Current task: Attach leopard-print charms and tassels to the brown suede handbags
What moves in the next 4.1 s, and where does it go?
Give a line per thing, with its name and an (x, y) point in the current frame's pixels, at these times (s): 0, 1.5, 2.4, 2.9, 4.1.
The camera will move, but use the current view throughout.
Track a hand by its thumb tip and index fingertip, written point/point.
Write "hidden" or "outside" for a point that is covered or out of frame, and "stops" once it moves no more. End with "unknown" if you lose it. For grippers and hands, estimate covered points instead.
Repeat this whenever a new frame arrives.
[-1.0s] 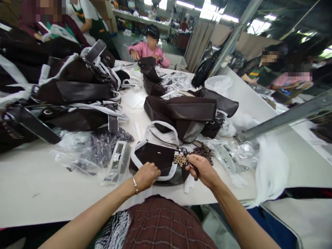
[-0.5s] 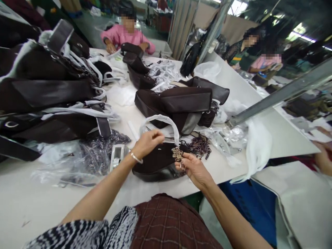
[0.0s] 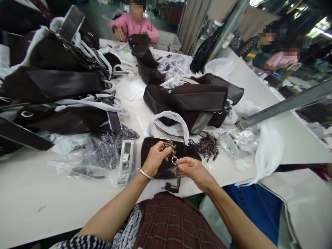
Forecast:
leopard-print charm with ring and tassel: (172, 152) (161, 158) (175, 165) (192, 161) (198, 150)
left hand: (172, 148)/(168, 150) (161, 161)/(160, 156) (175, 161)/(175, 164) (185, 149)/(182, 153) (186, 147)/(183, 145)
right hand: (178, 166)/(178, 164) (175, 155)/(175, 158) (185, 155)/(180, 156) (194, 151)/(185, 157) (193, 145)/(191, 150)

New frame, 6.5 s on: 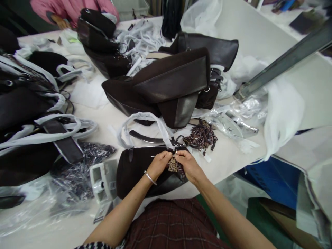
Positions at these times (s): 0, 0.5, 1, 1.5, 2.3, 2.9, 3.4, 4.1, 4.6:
leopard-print charm with ring and tassel: (175, 165) (160, 161) (162, 157) (162, 157) (162, 157) (162, 157) (162, 157) (168, 153) (171, 162)
left hand: (172, 154)/(171, 161) (171, 151)/(164, 153) (157, 155)/(158, 144) (183, 171)/(185, 165) (232, 167)/(231, 174) (232, 190)/(230, 200) (218, 188)/(213, 192) (171, 155)/(170, 154) (174, 158)/(171, 156)

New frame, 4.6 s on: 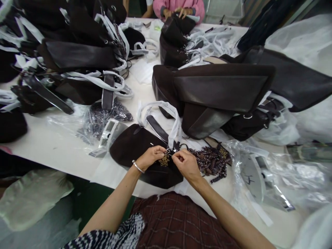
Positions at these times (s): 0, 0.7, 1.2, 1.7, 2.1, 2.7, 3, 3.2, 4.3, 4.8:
left hand: (167, 156)/(167, 153) (165, 159)/(166, 155) (160, 155)/(163, 150) (163, 155)/(166, 148) (163, 158)/(164, 151) (168, 157)/(167, 155) (166, 158)/(167, 159) (166, 157)/(167, 157) (163, 162)/(164, 160) (165, 152)/(164, 159)
right hand: (175, 156)/(174, 160) (172, 159)/(172, 163) (170, 157)/(170, 161) (170, 156)/(168, 153) (169, 161)/(169, 163) (172, 154)/(172, 156) (172, 157)/(171, 156) (173, 159)/(170, 159) stops

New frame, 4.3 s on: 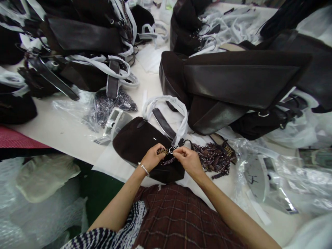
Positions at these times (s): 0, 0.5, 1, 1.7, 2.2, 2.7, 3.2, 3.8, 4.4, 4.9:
leopard-print charm with ring and tassel: (165, 154) (168, 155) (166, 158) (163, 160) (163, 162) (164, 165) (165, 162) (164, 156) (164, 156) (168, 156)
left hand: (166, 155)/(166, 153) (169, 145)/(167, 151) (170, 158)/(167, 151) (166, 155)/(166, 154) (167, 154)/(166, 156) (169, 158)/(168, 156) (169, 156)/(167, 155) (163, 148)/(162, 149) (165, 148)/(164, 148) (166, 150)/(167, 151)
right hand: (175, 153)/(174, 154) (174, 152)/(174, 153) (175, 152)/(174, 153) (172, 155)/(170, 158) (172, 154)/(170, 159) (171, 157)/(168, 160) (174, 157)/(172, 158) (177, 153)/(175, 151) (169, 145)/(176, 149) (175, 141)/(177, 147)

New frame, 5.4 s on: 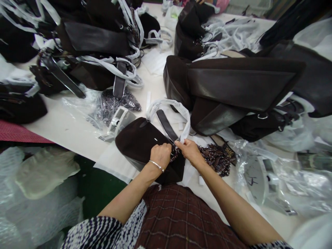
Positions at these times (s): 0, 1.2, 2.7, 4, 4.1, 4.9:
leopard-print charm with ring and tassel: (172, 154) (173, 160) (170, 160) (169, 165) stops
left hand: (169, 149)/(169, 151) (172, 153)/(173, 155) (170, 153)/(171, 155) (170, 158)/(170, 158) (170, 158)/(169, 158) (169, 156)/(169, 155)
right hand: (176, 142)/(178, 147) (178, 154)/(177, 150) (176, 154)/(174, 149) (174, 157)/(173, 155) (174, 156)/(172, 155) (178, 155)/(176, 154)

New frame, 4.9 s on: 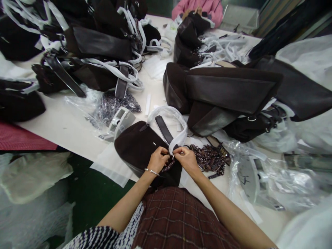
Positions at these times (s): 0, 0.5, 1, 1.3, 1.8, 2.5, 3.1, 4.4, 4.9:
brown suede handbag with white-wrapped handles: (147, 153) (147, 153) (146, 152) (147, 152) (147, 151) (146, 150) (146, 150) (136, 146) (155, 33)
leopard-print charm with ring and tassel: (169, 162) (172, 159) hidden hidden hidden hidden hidden hidden outside
left hand: (167, 155)/(168, 153) (176, 153)/(177, 153) (176, 154)/(178, 155) (177, 156)/(180, 157) (179, 151)/(177, 154) (178, 152)/(178, 155) (177, 152)/(176, 156) (120, 153)/(118, 143) unknown
right hand: (176, 154)/(174, 153) (178, 152)/(180, 153) (183, 162)/(180, 160) (185, 163)/(183, 166) (187, 153)/(187, 156) (181, 150)/(181, 151) (180, 150)/(180, 152) (166, 134)/(168, 127) outside

